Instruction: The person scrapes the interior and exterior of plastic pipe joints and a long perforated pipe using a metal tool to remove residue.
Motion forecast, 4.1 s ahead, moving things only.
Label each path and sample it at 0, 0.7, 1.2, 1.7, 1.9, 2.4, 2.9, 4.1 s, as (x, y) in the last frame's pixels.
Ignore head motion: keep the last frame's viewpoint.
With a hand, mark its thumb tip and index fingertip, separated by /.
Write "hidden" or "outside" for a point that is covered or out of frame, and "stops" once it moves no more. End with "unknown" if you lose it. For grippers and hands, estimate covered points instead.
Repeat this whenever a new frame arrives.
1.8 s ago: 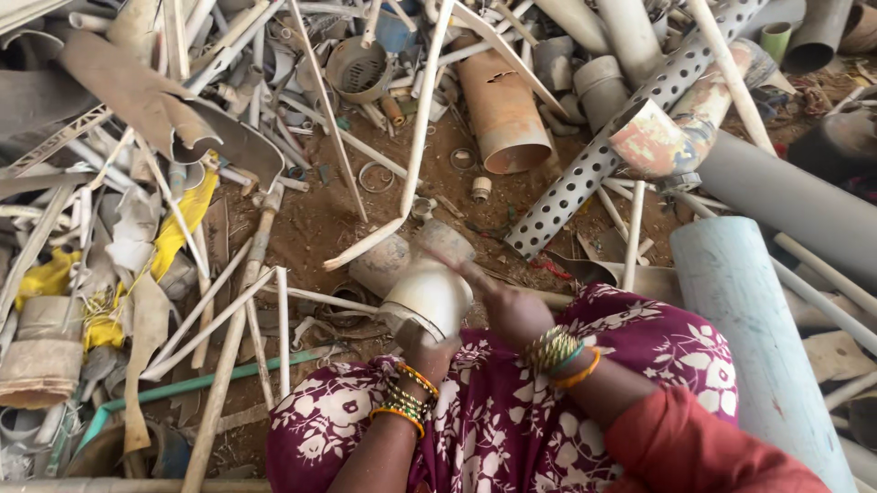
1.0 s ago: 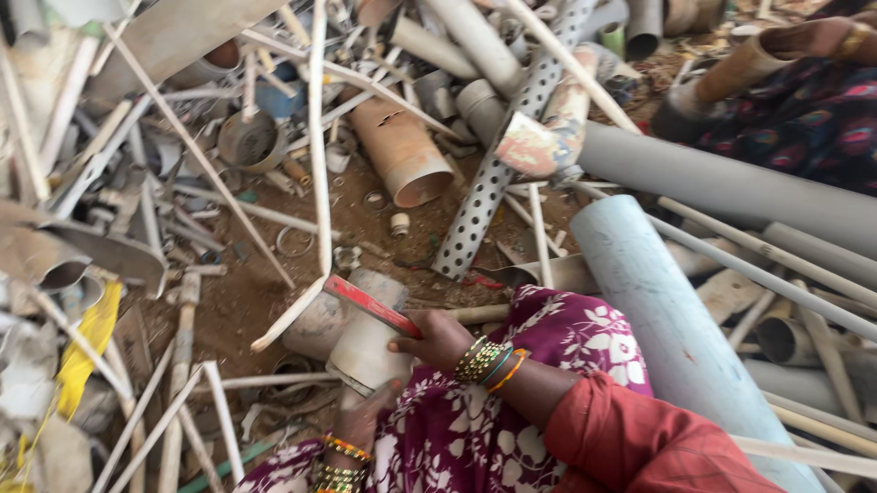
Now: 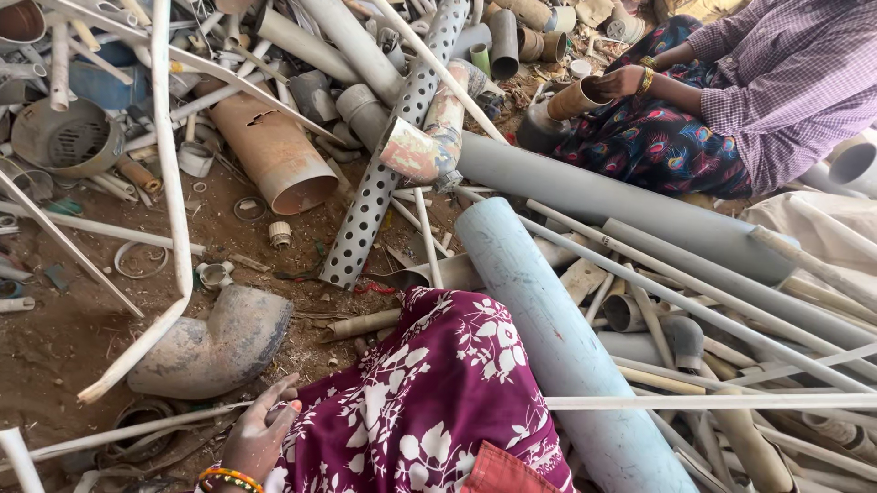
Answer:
red metal scraper blade: (560, 241) (544, 300) (557, 221) (291, 181) (320, 232) (288, 288) (279, 291) outside
long perforated pipe: (397, 141) (397, 141) (397, 141) (397, 141) (397, 141) (397, 141) (374, 171) (250, 324)
left hand: (297, 408)/(290, 381) (304, 429)/(295, 399) (319, 427)/(310, 400) (308, 432)/(301, 411) (301, 432)/(295, 406) (287, 410)/(286, 390) (284, 425)/(282, 404) (233, 474)/(204, 471)
right hand: (742, 295)/(745, 301) (532, 329)/(523, 327) (539, 236)/(533, 224) (309, 214)/(323, 226) (306, 247)/(317, 258) (324, 294)/(309, 288) (308, 298)/(301, 292) outside

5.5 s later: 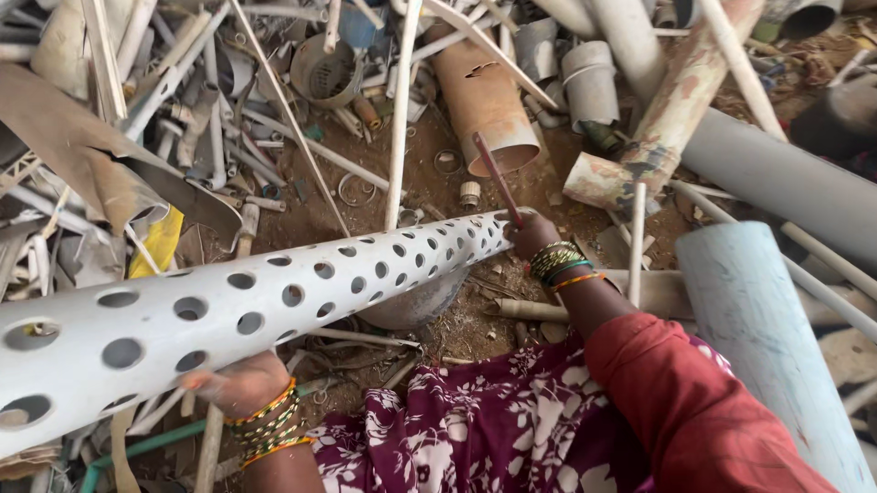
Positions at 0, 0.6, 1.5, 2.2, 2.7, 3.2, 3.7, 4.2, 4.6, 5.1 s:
red metal scraper blade: (502, 189) (496, 202) (469, 249) (482, 239) (489, 235) (483, 234) (476, 284) (470, 309) (464, 298) (442, 300)
long perforated pipe: (274, 294) (287, 286) (277, 328) (274, 320) (279, 318) (282, 314) (255, 312) (242, 337) (232, 319) (236, 303)
left hand: (193, 386)/(170, 308) (180, 385)/(144, 329) (105, 434)/(108, 332) (112, 415)/(103, 338) (235, 333)/(105, 417) (106, 414)/(97, 336) (221, 350)/(184, 303) (262, 341)/(182, 325) (284, 333)/(227, 302) (321, 315)/(233, 295)
right hand: (504, 231)/(507, 226) (490, 232)/(488, 232) (494, 273)/(497, 278) (487, 273)/(488, 273) (502, 270)/(498, 270) (490, 277)/(488, 276) (467, 295)/(467, 277) (464, 317)/(457, 292) (462, 319)/(462, 273) (447, 336)/(449, 316)

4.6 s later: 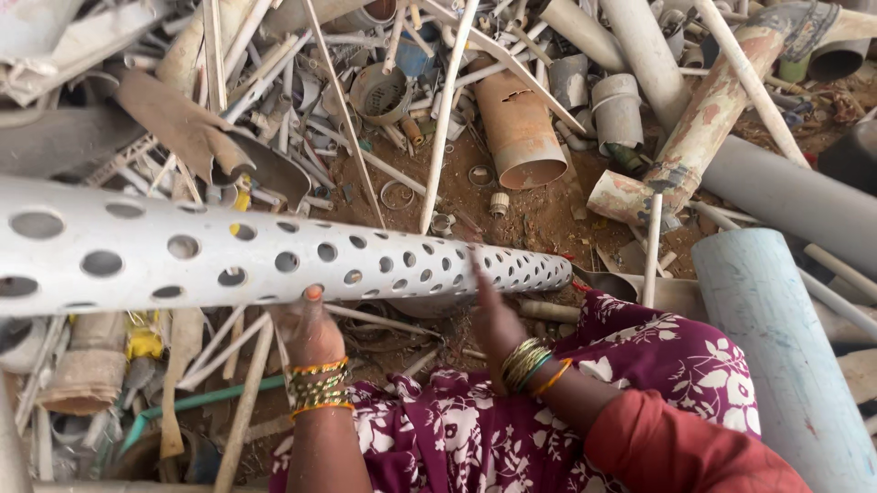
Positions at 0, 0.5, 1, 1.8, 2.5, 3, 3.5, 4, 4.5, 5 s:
red metal scraper blade: (482, 288) (461, 289) (491, 304) (455, 289) (484, 284) (454, 307) (434, 301) (473, 299) (435, 300) (430, 289)
long perforated pipe: (281, 257) (285, 247) (280, 256) (261, 254) (264, 265) (267, 267) (274, 256) (283, 259) (278, 269) (278, 273)
left hand: (318, 291)/(268, 263) (351, 279)/(275, 257) (344, 278)/(248, 285) (327, 282)/(273, 277) (336, 287)/(280, 273) (329, 280)/(267, 297) (328, 281)/(263, 279) (357, 292)/(298, 256) (324, 277)/(261, 294) (321, 280)/(261, 282)
right hand: (479, 307)/(482, 264) (464, 322)/(466, 306) (486, 307)/(478, 316) (455, 317)/(457, 301) (484, 304)/(469, 328) (458, 327)/(464, 334) (451, 339)/(454, 333) (469, 313)/(467, 289) (448, 328)/(449, 308) (449, 323)/(447, 310)

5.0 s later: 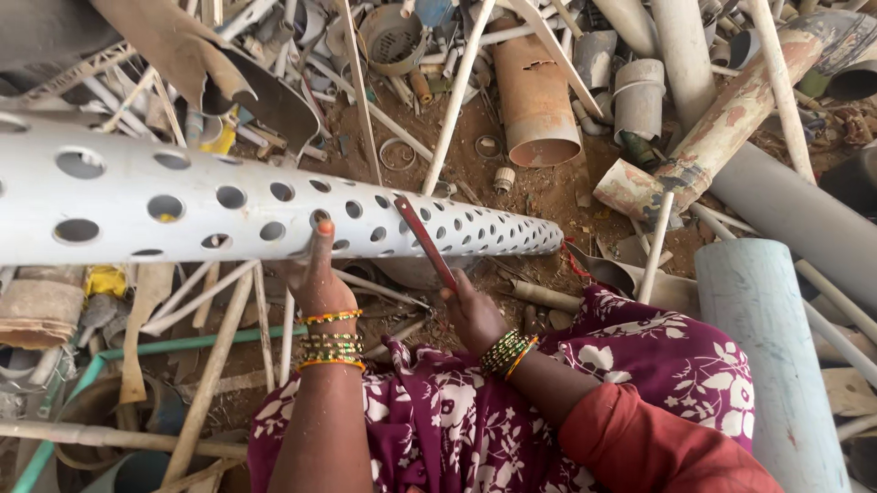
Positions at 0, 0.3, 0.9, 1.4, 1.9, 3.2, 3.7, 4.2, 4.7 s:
red metal scraper blade: (433, 255) (465, 256) (442, 265) (464, 270) (496, 267) (406, 258) (433, 261) (439, 275) (469, 264)
long perforated pipe: (281, 212) (284, 214) (290, 219) (296, 218) (262, 199) (292, 204) (280, 214) (263, 203) (265, 198)
left hand: (329, 226)/(258, 219) (333, 227)/(261, 220) (331, 230)/(256, 226) (335, 231)/(259, 230) (352, 232)/(330, 236) (321, 247)/(337, 227) (300, 270)/(290, 240) (297, 257)/(262, 230) (341, 239)/(282, 215)
right hand: (449, 292)/(448, 279) (468, 284)/(461, 272) (445, 290)/(440, 283) (448, 294)/(440, 272) (481, 275)/(494, 257) (394, 292)/(404, 264) (421, 279)/(432, 258) (424, 286)/(436, 259) (453, 278)/(459, 260)

